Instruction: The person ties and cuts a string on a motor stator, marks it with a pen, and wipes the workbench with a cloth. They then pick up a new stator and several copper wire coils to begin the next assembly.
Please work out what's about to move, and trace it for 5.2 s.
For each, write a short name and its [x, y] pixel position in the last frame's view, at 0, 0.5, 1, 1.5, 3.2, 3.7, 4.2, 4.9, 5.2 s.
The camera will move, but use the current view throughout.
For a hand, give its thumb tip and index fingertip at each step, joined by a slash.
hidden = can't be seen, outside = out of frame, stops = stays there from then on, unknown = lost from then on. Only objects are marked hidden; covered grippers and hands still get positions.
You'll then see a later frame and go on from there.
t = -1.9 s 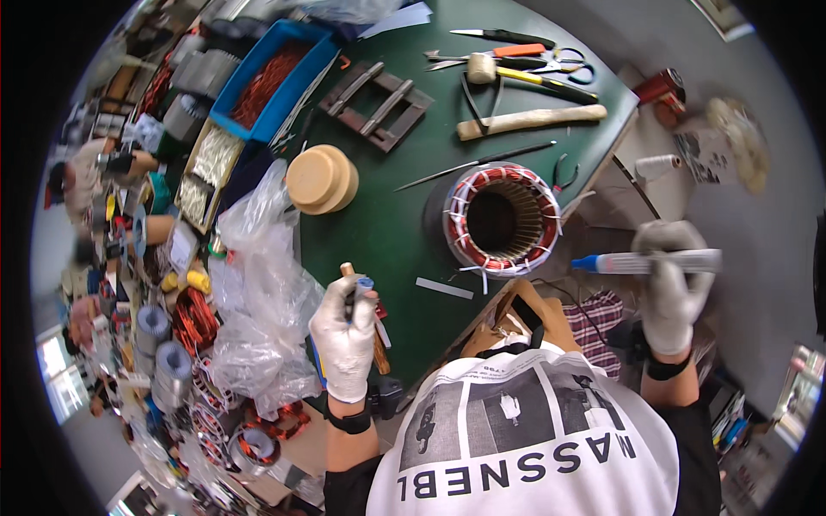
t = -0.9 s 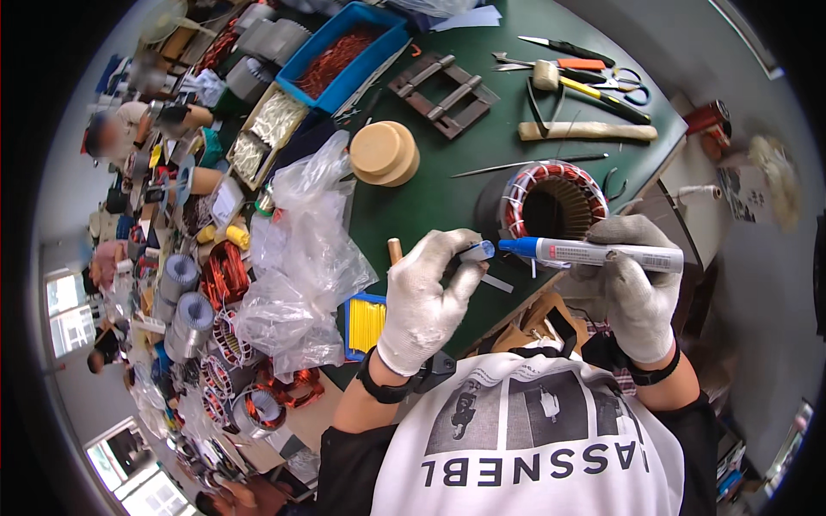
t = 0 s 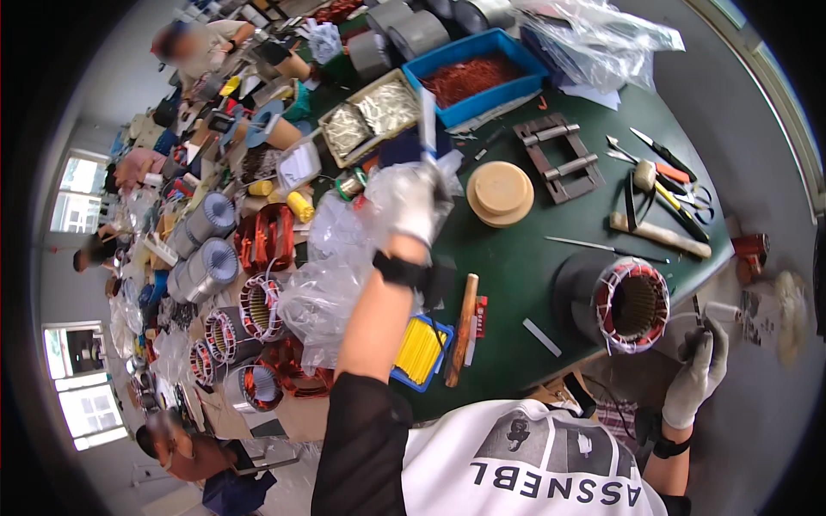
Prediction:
stator with white-laced windings: [616, 302] [621, 295] [620, 296] [487, 467] [200, 390] stops
white wiping cloth: [376, 414] [376, 414] [376, 414] [376, 414] [376, 414] [376, 414] [376, 414] [376, 377] [388, 393]
left hand: [426, 167]/[434, 181] [576, 292]/[578, 286] [586, 264]/[588, 259] [455, 440]/[462, 432] [197, 382]/[204, 374] [263, 438]/[269, 435] [381, 408]/[371, 393] [404, 378]/[387, 373] [539, 344]/[526, 329]
right hand: [706, 335]/[704, 318] [658, 290]/[639, 278] [603, 269]/[575, 267] [503, 442]/[477, 438] [221, 381]/[228, 379] [299, 470]/[307, 466] outside [587, 362]/[585, 356] [638, 281]/[637, 275]

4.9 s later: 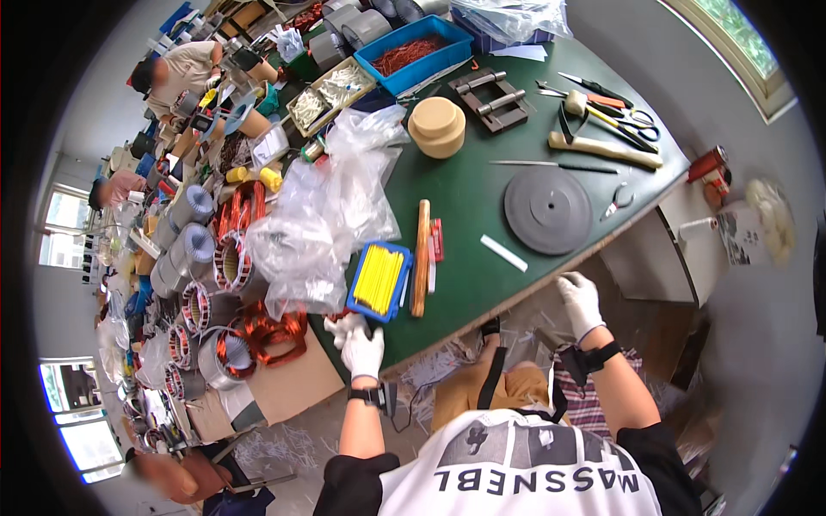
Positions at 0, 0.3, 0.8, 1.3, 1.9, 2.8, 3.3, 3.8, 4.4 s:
dark round disc: [549, 209] [549, 209] [544, 208] [468, 251] [374, 191] stops
white wiping cloth: [345, 328] [354, 335] [354, 335] [401, 295] [385, 376] [649, 183] [636, 177] [641, 172] [651, 170]
long black-handled needle tool: [555, 164] [555, 164] [555, 164] [555, 164] [555, 164] [555, 164] [554, 170] [544, 177] [544, 177]
pale wooden stick: [605, 150] [605, 150] [605, 150] [605, 150] [605, 150] [605, 150] [605, 150] [602, 157] [580, 107]
bent black strip: [570, 124] [570, 124] [570, 124] [570, 124] [570, 124] [570, 124] [570, 124] [599, 136] [553, 83]
left hand: [375, 332]/[358, 330] [501, 262]/[487, 254] [456, 252]/[447, 248] [417, 319]/[407, 307] [400, 376]/[369, 363] [572, 189]/[568, 185] [514, 146]/[509, 145] [591, 166]/[594, 145] [621, 172]/[616, 168]
right hand: [559, 282]/[557, 279] [596, 203]/[595, 201] [578, 187]/[566, 191] [500, 235]/[492, 238] [410, 192]/[407, 198] [651, 195]/[649, 192] [640, 190]/[638, 178] [648, 173]/[642, 168] [648, 184]/[652, 171]

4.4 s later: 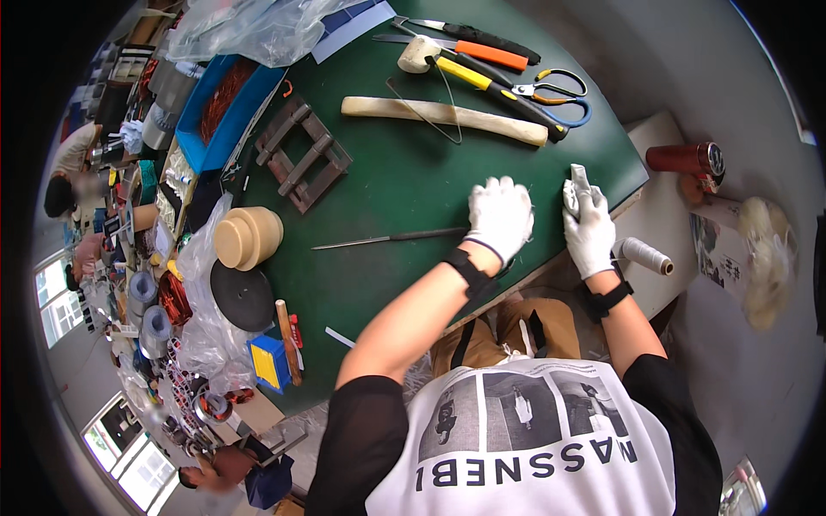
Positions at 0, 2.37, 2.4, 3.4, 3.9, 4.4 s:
white wiping cloth: [576, 191] [384, 259] [398, 247] [323, 229] [444, 247] [326, 362]
flat white strip: [339, 337] [339, 337] [340, 336] [347, 328] [326, 334] [316, 386]
long black-handled needle tool: [394, 237] [375, 311] [375, 313] [431, 168] stops
small red and black pliers: hidden [393, 316] [390, 316] [455, 171] stops
left hand: [518, 204]/[511, 196] [378, 312]/[380, 302] [373, 314]/[374, 303] [365, 330]/[342, 327] [331, 342]/[325, 339] [331, 400]/[325, 396]
right hand: [570, 209]/[582, 186] [412, 251]/[407, 241] [435, 245]/[427, 234] [347, 226]/[342, 216] [474, 245]/[464, 217] [358, 353]/[340, 340]

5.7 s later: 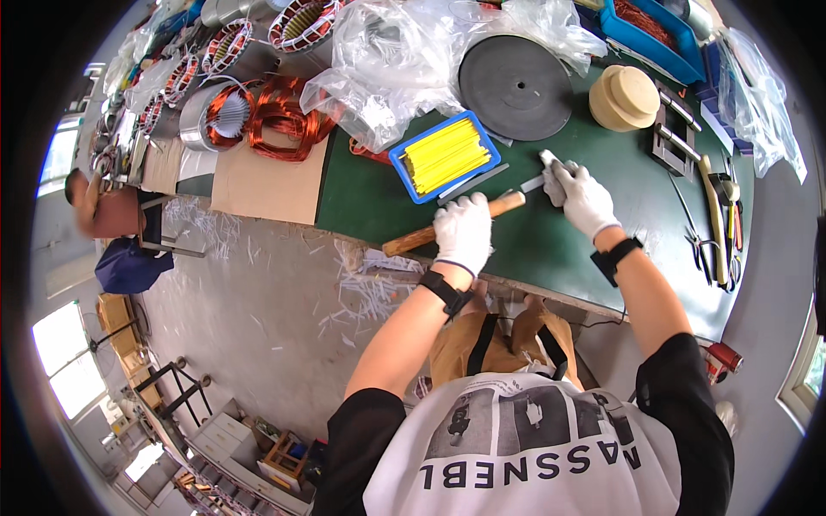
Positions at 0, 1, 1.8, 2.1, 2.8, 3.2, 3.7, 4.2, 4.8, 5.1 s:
dark round disc: [516, 88] [519, 83] [539, 9] [639, 17] [657, 29] stops
white wiping cloth: [554, 178] [535, 209] [570, 141] stops
bent black strip: [721, 183] [721, 183] [721, 183] [721, 183] [721, 183] [721, 183] [721, 183] [721, 183] [717, 156] [729, 140]
blue and yellow scissors: [734, 262] [734, 262] [734, 262] [734, 262] [734, 262] [734, 262] [734, 262] [730, 254] [722, 295] [744, 246]
metal roller stand: [675, 132] [675, 132] [675, 132] [675, 132] [666, 127] [673, 189] [671, 232] stops
brown wooden stick: [454, 223] [515, 184] stops
left hand: [474, 212]/[473, 209] [518, 125]/[504, 100] outside [607, 31]/[595, 1] [670, 156]/[652, 140] [668, 226]/[648, 207] [668, 246]/[667, 231] [783, 280]/[786, 272] [694, 147]/[693, 142] [700, 156]/[703, 152]
right hand: [557, 185]/[555, 166] [549, 232]/[544, 205] [591, 202]/[606, 169] [654, 274]/[655, 261] [662, 322]/[661, 321] [662, 324]/[661, 321] [716, 271]/[717, 269] [724, 272]/[725, 270] [722, 316]/[727, 292] [745, 263]/[748, 241]

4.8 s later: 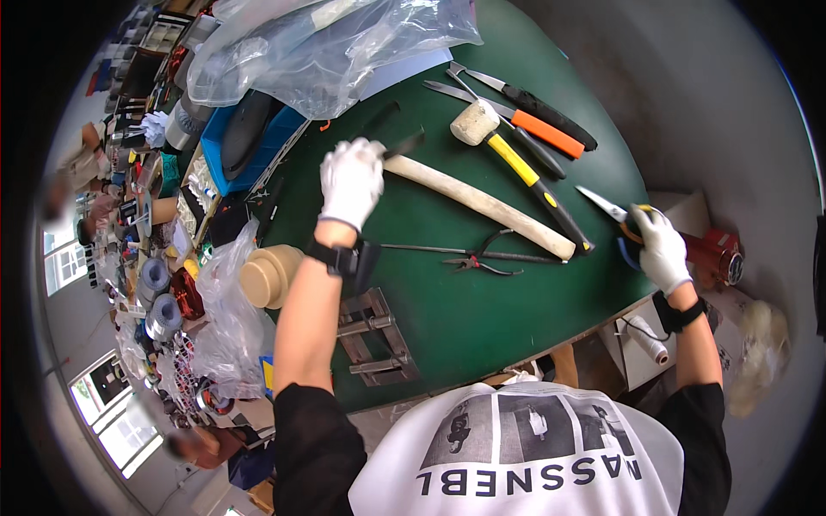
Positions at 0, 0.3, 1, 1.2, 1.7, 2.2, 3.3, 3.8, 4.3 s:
long black-handled needle tool: [471, 253] [471, 253] [471, 253] [471, 253] [462, 252] [457, 192] hidden hidden hidden
small red and black pliers: [481, 259] [481, 259] [481, 259] [481, 259] [486, 260] [458, 287] hidden [345, 368] [345, 368]
pale wooden stick: [480, 203] [479, 206] [439, 170] [399, 125] [389, 130] stops
bent black strip: [395, 134] [363, 115] [363, 115] hidden hidden hidden hidden hidden hidden
yellow-handled mallet: [512, 160] [512, 160] [517, 168] [529, 206] [546, 237] stops
blue and yellow scissors: [626, 219] [593, 131] [466, 70] stops
orange-handled knife: [533, 126] [533, 126] [520, 131] [540, 171] [587, 222] stops
black-handled knife: [534, 106] [534, 106] [533, 118] [547, 158] [601, 208] stops
black-handled metal pressing tool: [488, 106] [488, 106] [489, 108] [499, 145] [507, 167] [507, 167] hidden hidden hidden
left hand: [380, 156]/[379, 148] [398, 149]/[400, 134] [418, 190]/[413, 160] [393, 144]/[382, 118] [480, 277]/[473, 254] [461, 302]/[451, 290] [363, 365]/[358, 355] [309, 421]/[301, 414] [269, 383]/[251, 387]
right hand: [652, 240]/[636, 203] [622, 148]/[597, 115] [518, 176]/[522, 127] [539, 215]/[541, 170] [526, 270]/[523, 257] [530, 198]/[523, 186] [403, 386]/[379, 375] [336, 423]/[325, 407] [276, 423]/[277, 415]

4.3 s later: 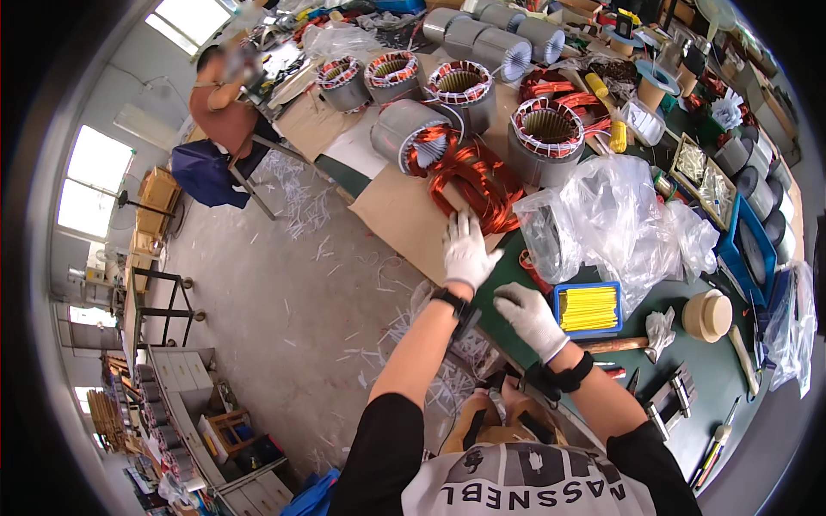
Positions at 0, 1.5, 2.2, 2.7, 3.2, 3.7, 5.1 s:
stator with untied copper windings: [413, 137] [413, 137] [413, 138] [395, 191] [425, 423] outside [664, 413]
bundle of copper wire coils: [476, 184] [440, 209] [446, 154] [427, 212] [433, 489] outside [710, 433]
left hand: [497, 253]/[472, 218] [386, 205]/[393, 190] [407, 116]/[413, 134] [382, 174]/[380, 183] [427, 404]/[428, 400] [514, 513]/[508, 504] [624, 379]/[613, 382]
right hand: [498, 305]/[497, 297] [460, 206]/[452, 198] [432, 159]/[436, 155] [402, 225]/[425, 213] [409, 470]/[434, 460] outside [712, 437]/[705, 436]

